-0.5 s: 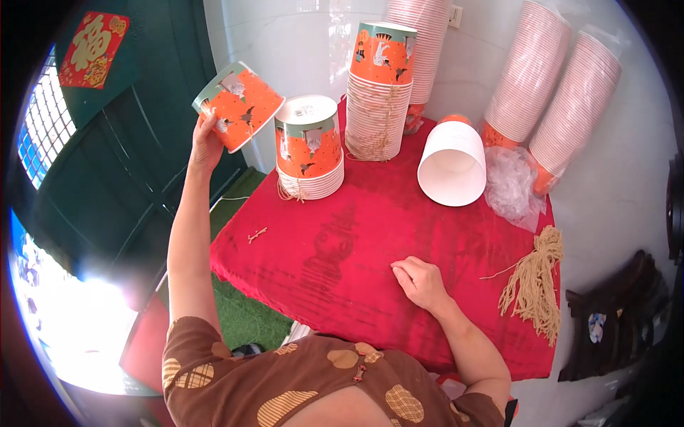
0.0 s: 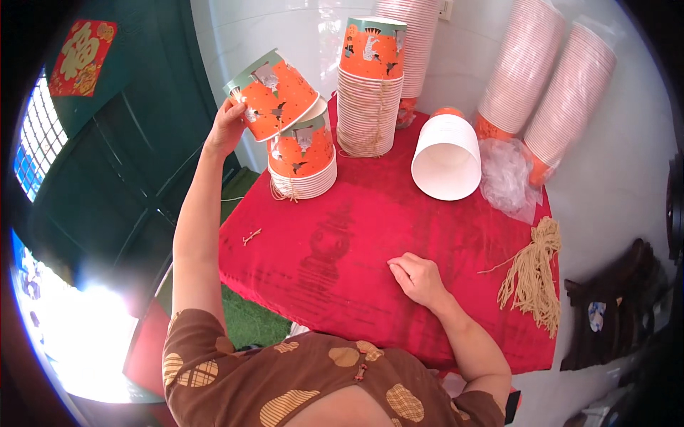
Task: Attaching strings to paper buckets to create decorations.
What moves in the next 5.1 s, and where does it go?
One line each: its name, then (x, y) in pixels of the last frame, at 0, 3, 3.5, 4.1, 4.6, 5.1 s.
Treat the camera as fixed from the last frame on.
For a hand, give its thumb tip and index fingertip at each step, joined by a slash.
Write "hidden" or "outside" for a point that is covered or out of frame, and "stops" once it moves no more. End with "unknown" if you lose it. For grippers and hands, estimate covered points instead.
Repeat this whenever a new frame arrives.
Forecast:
orange printed paper bucket: (273, 95) (297, 127) stops
left hand: (239, 102)/(250, 91) (288, 134)/(277, 104) (287, 135)/(278, 105) (287, 137)/(277, 106) (288, 139)/(277, 109) (287, 140)/(277, 112)

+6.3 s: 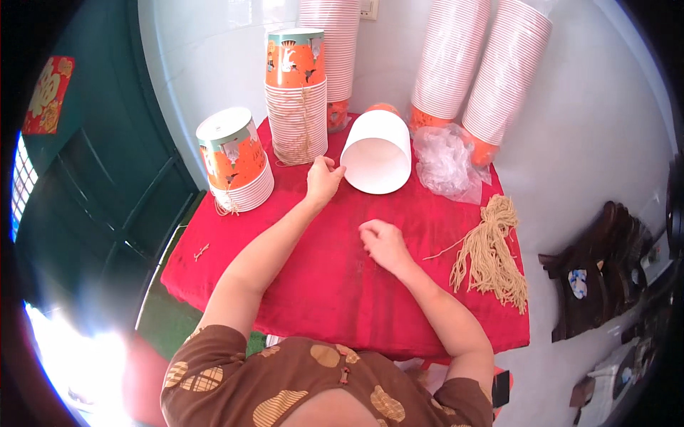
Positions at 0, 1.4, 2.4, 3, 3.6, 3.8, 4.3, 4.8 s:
orange printed paper bucket: (376, 162) (376, 168) (368, 210) (348, 208) (330, 198) (332, 198) (330, 193) (331, 192)
piece of tan twine: (458, 242) (458, 242) (458, 242) (458, 242) (458, 242) (458, 242) (462, 236) (434, 243)
left hand: (341, 168)/(329, 165) (348, 178)/(345, 183) (324, 210)/(318, 200) (308, 207)/(309, 210) (288, 199)/(292, 199) stops
right hand: (363, 231)/(360, 231) (404, 193)/(399, 193) (400, 233)/(390, 235) (407, 230)/(394, 234) (451, 219)/(446, 217) (450, 237)/(450, 240) (433, 255)/(435, 253) (382, 264)/(386, 261)

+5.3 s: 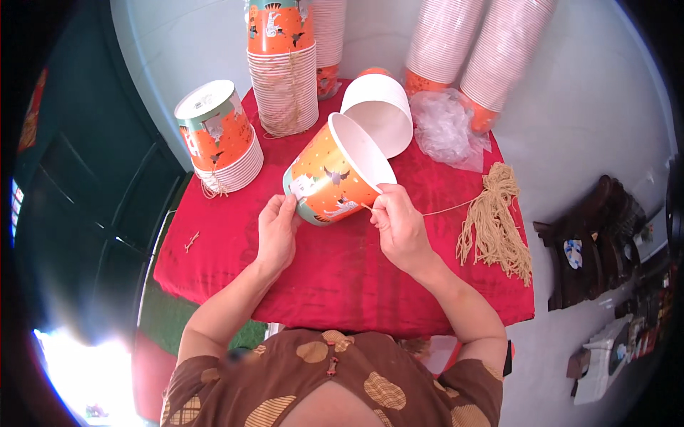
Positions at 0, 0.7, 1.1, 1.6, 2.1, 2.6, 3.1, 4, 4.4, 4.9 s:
orange printed paper bucket: (338, 173) (323, 210) stops
piece of tan twine: (446, 210) (448, 237) (458, 251) (452, 243) (445, 237) (450, 240) (456, 252) (452, 243) (448, 240) (443, 243)
left hand: (290, 194)/(296, 200) (320, 255)/(320, 248) (331, 268)/(336, 244) (322, 243)/(330, 233) (339, 250)/(358, 235) (344, 273)/(367, 252) (348, 284)/(345, 279) (337, 238)/(341, 230) (338, 249)/(352, 234) (344, 247)/(347, 246)
right hand: (375, 210)/(379, 207) (371, 254)/(377, 253) (372, 270)/(379, 269) (367, 265)/(372, 268) (362, 257)/(366, 258) (369, 272)/(373, 275) (362, 283)/(364, 285) (366, 268)/(377, 270) (364, 263)/(373, 266) (360, 253)/(366, 258)

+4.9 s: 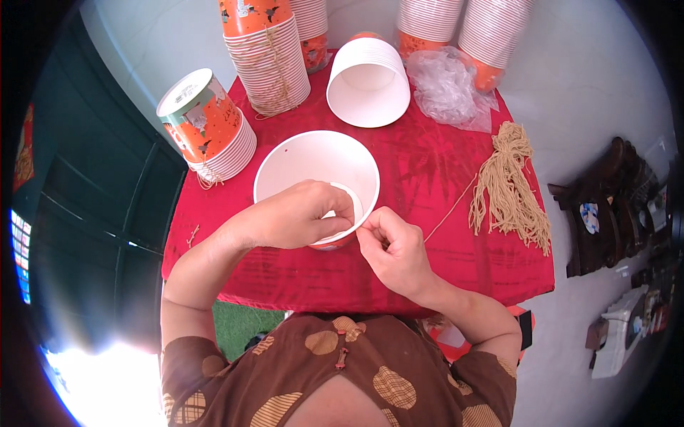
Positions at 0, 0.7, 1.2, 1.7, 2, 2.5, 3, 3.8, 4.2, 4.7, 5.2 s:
orange printed paper bucket: (317, 188) (308, 180) (305, 153) (314, 153) stops
piece of tan twine: (445, 219) (451, 211) (450, 211) (447, 215) (446, 217) (449, 211) (418, 196) (379, 219) (380, 220) (380, 220) (406, 205)
left hand: (342, 226)/(346, 224) (338, 219)/(336, 218) (333, 189)/(331, 189) (342, 189)/(339, 192) (346, 182)/(345, 189) (347, 187)/(347, 192) (352, 195)/(349, 191) (348, 192)/(346, 193) (345, 189)/(341, 192) (344, 194)/(342, 193) (341, 190)/(342, 184)
right hand: (361, 231)/(367, 235) (364, 196)/(367, 217) (354, 168)/(352, 181) (356, 174)/(372, 184) (356, 176)/(372, 187) (360, 194)/(367, 197) (349, 201)/(354, 204) (357, 185)/(356, 182) (357, 189)/(359, 188) (354, 194)/(353, 193) (356, 188)/(352, 178)

